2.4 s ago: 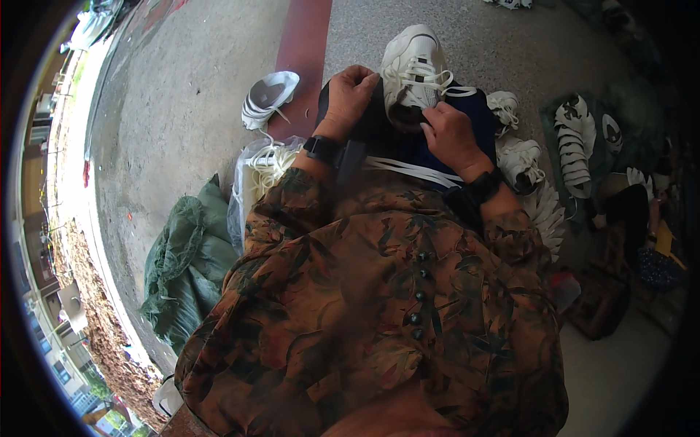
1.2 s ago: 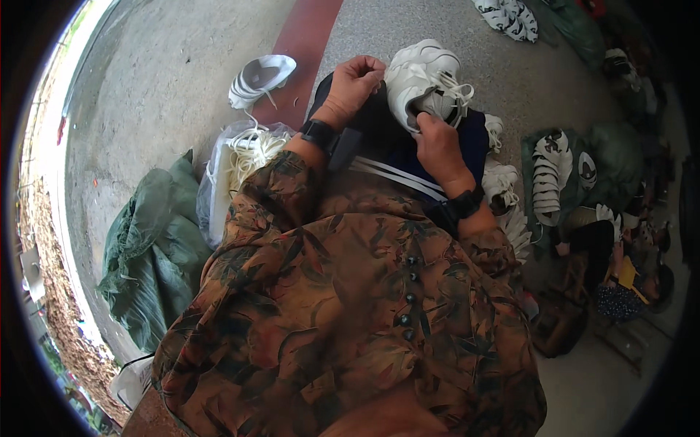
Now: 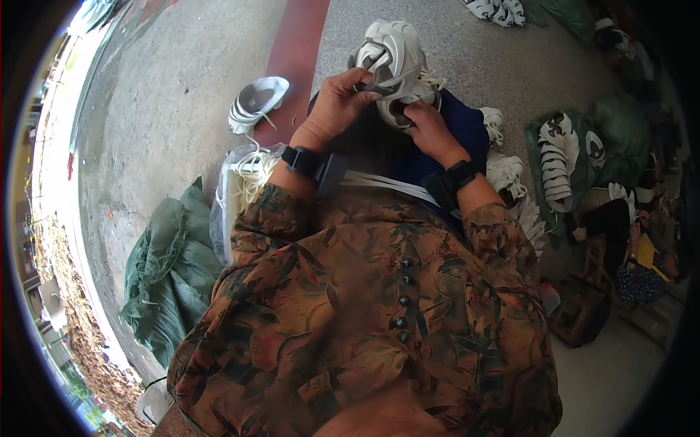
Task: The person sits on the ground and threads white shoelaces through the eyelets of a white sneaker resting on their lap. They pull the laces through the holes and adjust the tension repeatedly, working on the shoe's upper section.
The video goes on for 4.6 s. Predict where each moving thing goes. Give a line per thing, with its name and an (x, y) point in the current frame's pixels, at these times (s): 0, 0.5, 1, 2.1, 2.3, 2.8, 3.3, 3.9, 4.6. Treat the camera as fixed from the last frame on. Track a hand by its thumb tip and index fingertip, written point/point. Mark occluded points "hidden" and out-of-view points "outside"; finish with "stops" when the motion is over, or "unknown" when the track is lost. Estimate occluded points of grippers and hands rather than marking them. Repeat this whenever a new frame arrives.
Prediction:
stack of white sneaker uppers: (387, 59) (417, 88) (406, 80) (409, 92) stops
flat white shoelace: hidden hidden hidden (402, 181) (413, 159) (371, 104) (413, 119) (417, 112) (417, 89)
left hand: (376, 97)/(374, 85) (412, 139)/(415, 134) (403, 142)/(403, 134) (382, 174)/(382, 170) (406, 171)/(405, 165) (258, 99)/(265, 106) (404, 121)/(408, 114) (439, 123)/(432, 109) (411, 93)/(410, 96)
right hand: (409, 125)/(404, 116) (455, 92)/(456, 90) (410, 95)/(427, 77) (424, 182)/(425, 182) (425, 167)/(427, 170) (466, 124)/(466, 129) (420, 124)/(422, 127) (407, 129)/(404, 128) (422, 96)/(429, 99)

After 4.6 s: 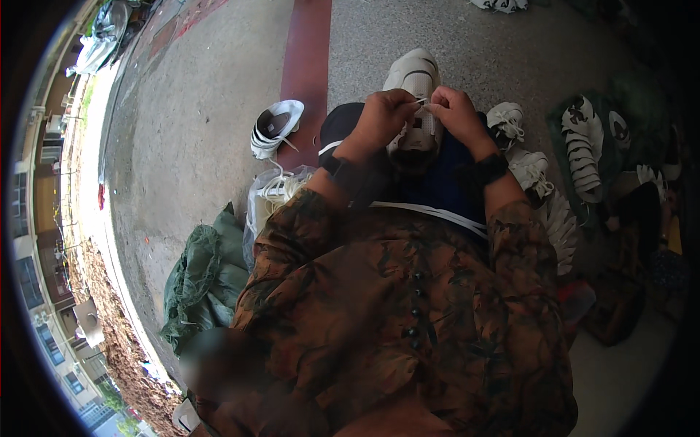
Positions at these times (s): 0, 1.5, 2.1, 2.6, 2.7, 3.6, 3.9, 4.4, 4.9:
left hand: (415, 108)/(415, 110) (394, 108)/(395, 106) (400, 105)/(398, 103) (411, 105)/(407, 103) (414, 106)/(409, 103) (384, 111)/(383, 101) (328, 118)/(324, 112) (259, 135)/(260, 134) (232, 163)/(232, 160)
right hand: (428, 108)/(436, 109) (417, 105)/(424, 100) (416, 104)/(425, 96) (419, 95)/(424, 91) (422, 99)/(425, 93) (440, 106)/(435, 96) (466, 100)/(470, 102) (600, 175)/(601, 176) (447, 114)/(444, 108)

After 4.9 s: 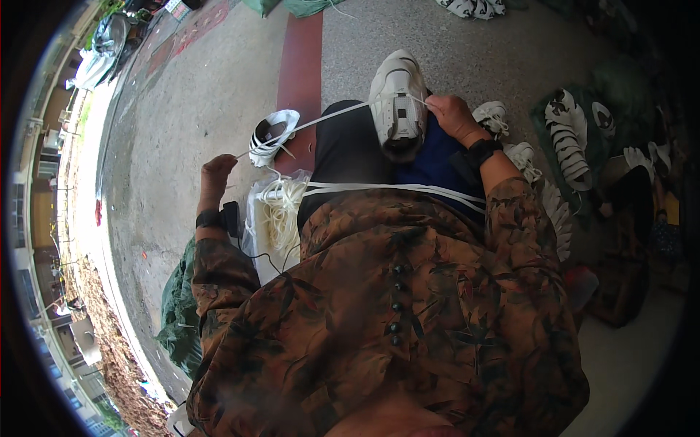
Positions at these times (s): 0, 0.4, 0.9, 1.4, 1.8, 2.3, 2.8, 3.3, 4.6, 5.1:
stack of white sneaker uppers: (398, 105) (398, 105) (398, 105) (398, 105) (398, 105) (398, 105) (398, 105) (399, 102) (398, 89) (396, 97)
flat white shoelace: (396, 95) (401, 94) (402, 94) (403, 94) (398, 94) (402, 96) (400, 97) (399, 96) (371, 91) (396, 94)
left hand: (234, 161)/(234, 158) (225, 177)/(225, 175) (214, 212)/(214, 210) (229, 241)/(226, 245) (308, 143)/(309, 150) (381, 109)/(375, 110) (381, 100)/(378, 101) (386, 95)/(382, 93) (395, 107)/(391, 105) (387, 102)/(383, 100)
right hand: (431, 106)/(428, 101) (535, 130)/(535, 131) (586, 202)/(586, 203) (580, 213)/(582, 213) (454, 132)/(460, 131) (416, 94)/(421, 95) (414, 88)/(418, 91) (415, 105)/(413, 99) (398, 101)/(400, 98) (394, 103)/(394, 101)

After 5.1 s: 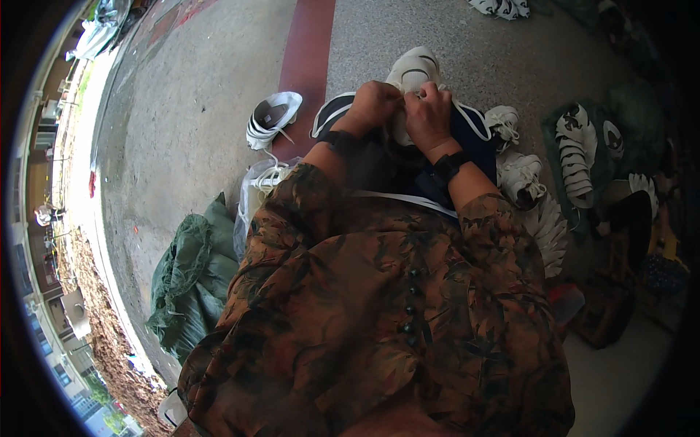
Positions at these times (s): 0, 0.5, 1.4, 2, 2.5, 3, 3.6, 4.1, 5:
flat white shoelace: (411, 94) (410, 93) (402, 89) (439, 91) (434, 88) (434, 89) (413, 100) (411, 99) (414, 107)
left hand: (400, 101)/(396, 97) (400, 101)/(398, 97) (397, 100)/(399, 95) (419, 111)/(417, 110) (420, 106)/(419, 102) (424, 102)/(419, 101) (389, 120)/(384, 121) (403, 93)/(403, 92) (407, 106)/(409, 101)
right hand: (408, 104)/(409, 102) (410, 102)/(411, 101) (407, 98)/(408, 96) (473, 85)/(471, 91) (425, 111)/(427, 101) (430, 108)/(428, 94) (435, 97)/(427, 88) (416, 96)/(412, 99) (416, 116)/(411, 120)

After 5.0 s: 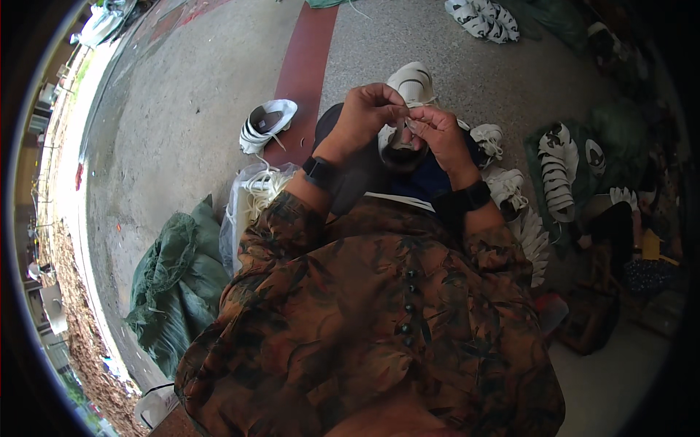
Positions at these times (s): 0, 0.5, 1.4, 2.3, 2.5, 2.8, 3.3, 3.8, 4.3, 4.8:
stack of white sneaker uppers: (406, 118) (405, 105) (408, 114) (409, 113) (410, 113) (408, 112) (409, 113) (414, 104) (407, 106) (405, 103)
flat white shoelace: (409, 113) (410, 106) (475, 116) (490, 116) (492, 117) (493, 117) (496, 119) (507, 102) (414, 119) (413, 123)
left hand: (403, 111)/(405, 107) (405, 139)/(412, 126) (398, 111)/(397, 101) (399, 99)/(400, 99) (390, 96)/(392, 93) (391, 92)/(391, 91) (396, 93)/(395, 90) (437, 124)/(435, 123) (430, 154)/(416, 158) (430, 156)/(414, 160)
right hand: (410, 121)/(405, 125) (418, 106)/(414, 110) unknown

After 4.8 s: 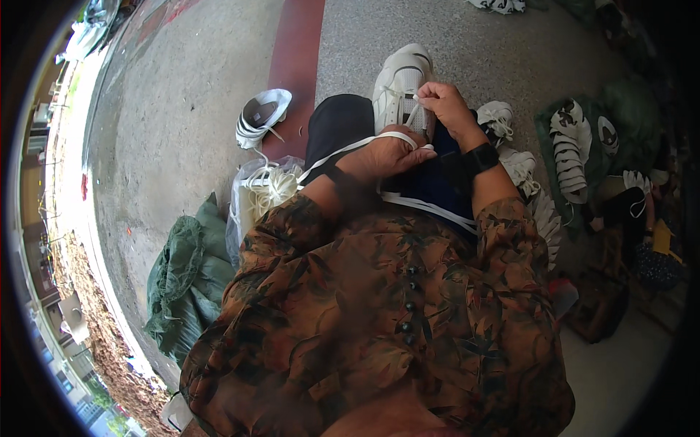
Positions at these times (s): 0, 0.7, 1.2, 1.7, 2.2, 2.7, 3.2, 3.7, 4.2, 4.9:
flat white shoelace: (413, 115) (403, 120) (410, 140) (409, 143) (418, 147) (419, 138) (418, 136) (410, 103) stops
left hand: (433, 154)/(416, 156) (442, 158)/(428, 174) (440, 209)/(425, 205) (444, 207)/(429, 206) (453, 213)/(436, 216) (453, 217)/(441, 203) (449, 219)/(434, 208) (230, 125)/(244, 138) (401, 116)/(388, 91) (397, 109)/(393, 98)
right hand: (419, 97)/(420, 99) (401, 89)/(417, 89) (409, 83)/(425, 90) (408, 81)/(421, 80) (410, 78)/(419, 79) (415, 140)/(411, 120) (412, 158)/(415, 150) (515, 156)/(515, 158) (425, 132)/(426, 107) (424, 123)/(429, 102)

